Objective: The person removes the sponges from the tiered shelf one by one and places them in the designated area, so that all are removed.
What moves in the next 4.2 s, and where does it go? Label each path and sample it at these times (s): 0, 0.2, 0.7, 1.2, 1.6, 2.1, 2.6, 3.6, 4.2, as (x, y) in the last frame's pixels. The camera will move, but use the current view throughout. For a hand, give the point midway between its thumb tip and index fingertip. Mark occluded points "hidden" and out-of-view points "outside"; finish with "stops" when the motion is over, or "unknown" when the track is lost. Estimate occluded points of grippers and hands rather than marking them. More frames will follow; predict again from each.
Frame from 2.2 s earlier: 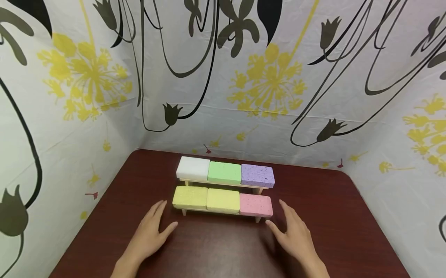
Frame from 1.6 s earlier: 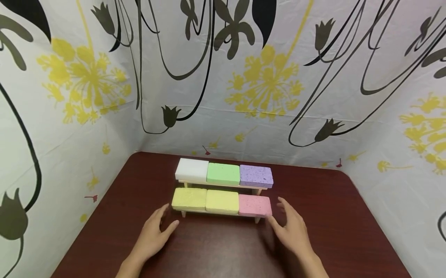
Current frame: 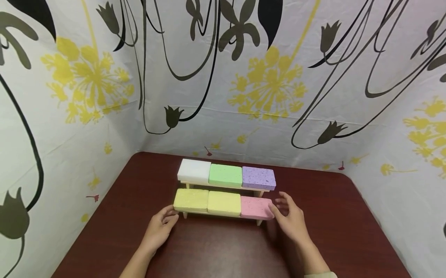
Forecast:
purple sponge: (259, 178) (259, 178) (259, 178) (259, 178) (259, 178) (259, 178) (259, 178) (260, 178) (268, 180)
right hand: (278, 199) (278, 196) (277, 192) (276, 187) (276, 184) (273, 180) (271, 179) (269, 179) (278, 181)

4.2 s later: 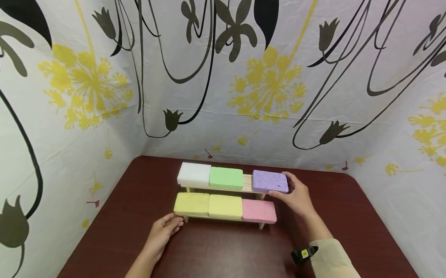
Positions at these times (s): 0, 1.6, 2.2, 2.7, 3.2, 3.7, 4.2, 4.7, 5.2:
purple sponge: (270, 182) (295, 190) (291, 199) (287, 201) stops
right hand: (280, 183) (305, 190) (300, 197) (296, 201) (296, 196) (289, 183) (277, 180) (268, 178) (255, 178)

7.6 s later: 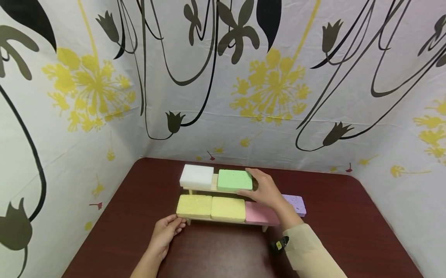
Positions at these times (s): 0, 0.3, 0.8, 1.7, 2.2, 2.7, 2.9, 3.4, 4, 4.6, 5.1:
green sponge: (235, 181) (240, 181) (254, 182) (274, 184) (285, 187) (296, 188) (300, 189) (309, 196) (315, 201) (320, 203) (326, 205)
right hand: (245, 180) (250, 181) (264, 182) (284, 185) (295, 187) (306, 189) (310, 190) (318, 196) (324, 201) (329, 203) (335, 205)

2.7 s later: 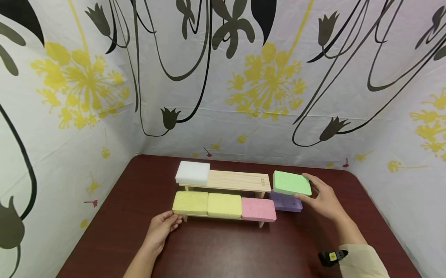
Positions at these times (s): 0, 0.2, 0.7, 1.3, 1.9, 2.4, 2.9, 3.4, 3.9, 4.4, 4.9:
green sponge: (292, 184) (297, 185) (305, 191) (311, 196) (317, 199) (323, 201) (324, 205) (321, 206) (316, 207) stops
right hand: (302, 185) (306, 186) (315, 192) (321, 196) (325, 198) (331, 200) (330, 203) (328, 204) (334, 194) (319, 187) (306, 183)

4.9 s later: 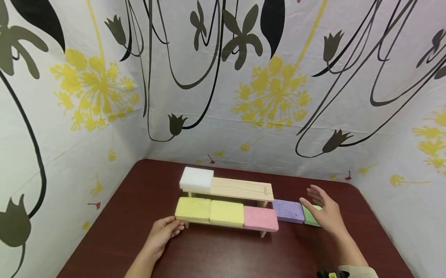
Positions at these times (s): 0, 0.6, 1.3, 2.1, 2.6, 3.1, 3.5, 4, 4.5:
right hand: (309, 192) (288, 186) (263, 183) (243, 180) (233, 180) (223, 180) (216, 179) (209, 177) (207, 178)

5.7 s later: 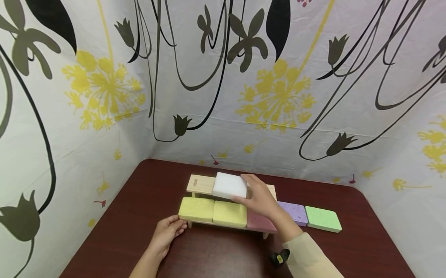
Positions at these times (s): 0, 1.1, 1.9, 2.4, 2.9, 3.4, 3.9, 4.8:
white sponge: (230, 187) (259, 197) (283, 200) (296, 210) (296, 230) (293, 233) (294, 232) (290, 231)
two-tier wooden shelf: (230, 202) (230, 202) (225, 202) (222, 202) stops
left hand: (186, 218) (187, 220) (183, 219) (178, 218) stops
right hand: (240, 186) (268, 198) (294, 203) (306, 212) (306, 229) (304, 232) (304, 232) (285, 218)

